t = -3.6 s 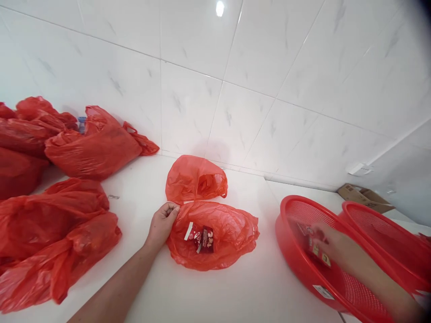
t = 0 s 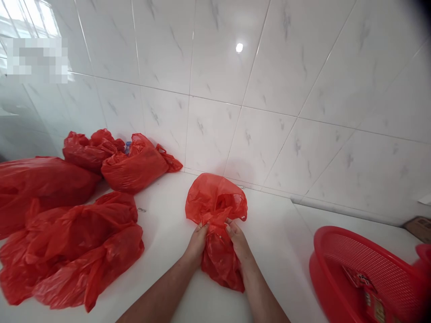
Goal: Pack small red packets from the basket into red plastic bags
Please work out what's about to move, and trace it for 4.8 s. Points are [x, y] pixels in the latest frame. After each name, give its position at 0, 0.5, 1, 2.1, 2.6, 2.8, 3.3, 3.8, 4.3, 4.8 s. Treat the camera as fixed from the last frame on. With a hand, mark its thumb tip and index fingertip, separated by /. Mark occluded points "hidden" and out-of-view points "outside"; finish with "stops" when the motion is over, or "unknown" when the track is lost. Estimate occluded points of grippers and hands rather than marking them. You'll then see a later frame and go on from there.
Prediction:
red plastic bag: [221, 253] [225, 261] [225, 262] [224, 262] [225, 263] [226, 265] [227, 261] [236, 247] [245, 257] [193, 214]
left hand: [212, 222]/[214, 220] [223, 235]/[221, 220] [218, 226]/[224, 224] [223, 232]/[218, 233] [226, 237]/[221, 237] [228, 242]/[223, 240] [220, 232]/[215, 234] [209, 221]/[210, 223] [230, 262]/[234, 242] [164, 226]/[176, 217]
right hand: [227, 225]/[222, 219] [225, 225]/[223, 232] [221, 239]/[219, 229] [228, 234]/[225, 231] [231, 230]/[228, 230] [230, 231]/[228, 228] [242, 225]/[235, 226] [258, 225]/[256, 225] [253, 225]/[251, 231] [251, 226]/[250, 230]

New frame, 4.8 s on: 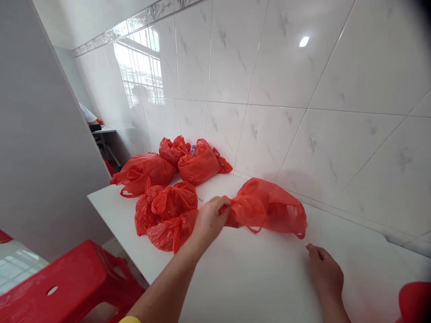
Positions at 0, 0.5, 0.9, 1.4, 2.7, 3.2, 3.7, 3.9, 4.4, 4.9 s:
red plastic bag: [244, 212] [207, 190] [210, 205] [206, 206] [204, 200] stops
red plastic bag: [277, 208] [277, 208] [277, 208] [277, 208] [277, 225] [283, 231] [285, 239] [283, 236] [272, 243] [280, 265]
crumpled red plastic bags: hidden hidden hidden hidden hidden hidden hidden hidden [269, 243] [331, 220]
left hand: [223, 213]/[233, 209] [192, 193]/[198, 190] [199, 216]/[207, 203] [185, 220]/[200, 211] [247, 230]/[248, 233] [256, 244]/[256, 252] [245, 229]/[257, 237] [247, 230]/[258, 243] [254, 258]/[255, 226] [240, 246]/[252, 227]
right hand: [310, 245]/[308, 251] [308, 245]/[306, 251] [307, 245]/[307, 252] [307, 245]/[305, 251] outside/[306, 304] unknown

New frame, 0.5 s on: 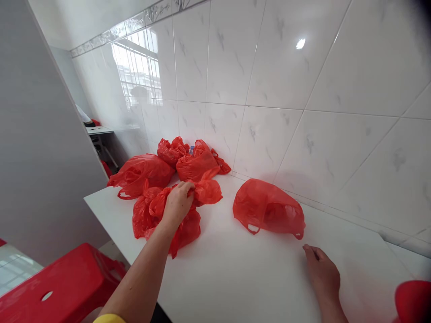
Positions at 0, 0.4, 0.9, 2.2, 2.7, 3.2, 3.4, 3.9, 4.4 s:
red plastic bag: [205, 191] [208, 206] [205, 208] [203, 201] stops
red plastic bag: [268, 208] [268, 208] [268, 208] [275, 226] [281, 232] [283, 240] [281, 237] [271, 244] [279, 266]
crumpled red plastic bags: hidden hidden hidden hidden hidden hidden hidden [268, 244] [329, 221]
left hand: [190, 195]/[196, 192] [198, 218]/[205, 205] [183, 222]/[199, 213] [246, 232]/[247, 235] [255, 245]/[255, 253] [244, 231]/[256, 238] [246, 231]/[257, 244] [254, 260]/[254, 227] [239, 247]/[251, 228]
right hand: [306, 246]/[305, 251] [305, 246]/[305, 252] [305, 246]/[304, 252] outside/[305, 305] unknown

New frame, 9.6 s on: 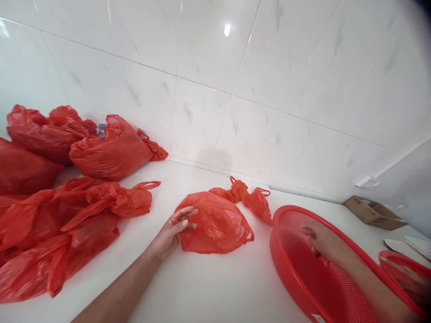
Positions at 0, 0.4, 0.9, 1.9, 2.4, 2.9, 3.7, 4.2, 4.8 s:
red plastic bag: [214, 223] [207, 225] [204, 225] [233, 237] [218, 216] [217, 225] [212, 240] [212, 247] [211, 254]
small red and yellow packets: [315, 244] [225, 229] [206, 220] hidden hidden hidden hidden hidden hidden
left hand: [188, 219]/[193, 209] [189, 222]/[195, 210] [180, 217]/[188, 204] [195, 155]/[194, 138] [167, 212]/[158, 186] [209, 214]/[209, 205] [197, 206]/[212, 211] [199, 212]/[203, 213] unknown
right hand: [313, 237]/[302, 229] [235, 241]/[221, 246] [224, 214]/[218, 207] [286, 178]/[290, 191] [260, 229]/[265, 203] [227, 213]/[222, 207] unknown

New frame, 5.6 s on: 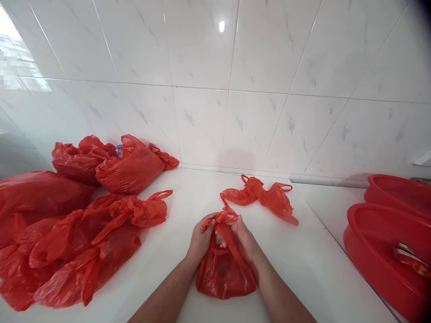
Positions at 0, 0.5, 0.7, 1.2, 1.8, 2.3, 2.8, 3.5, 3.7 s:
red plastic bag: [225, 267] [224, 266] [225, 265] [227, 265] [227, 265] [228, 257] [228, 259] [228, 258] [226, 248]
left hand: [215, 220]/[220, 213] [215, 221]/[210, 223] [220, 225]/[215, 229] [217, 234]/[213, 234] [221, 238]/[219, 236] [215, 224]/[216, 227] [216, 225]/[217, 226] [213, 222]/[220, 217] [197, 215]/[205, 216]
right hand: [238, 216]/[220, 228] [219, 232]/[219, 224] [225, 227]/[226, 231] [226, 230]/[224, 230] [234, 227]/[233, 225] [243, 216]/[233, 219] [235, 226]/[231, 216] [238, 224]/[235, 220] [255, 220]/[251, 216]

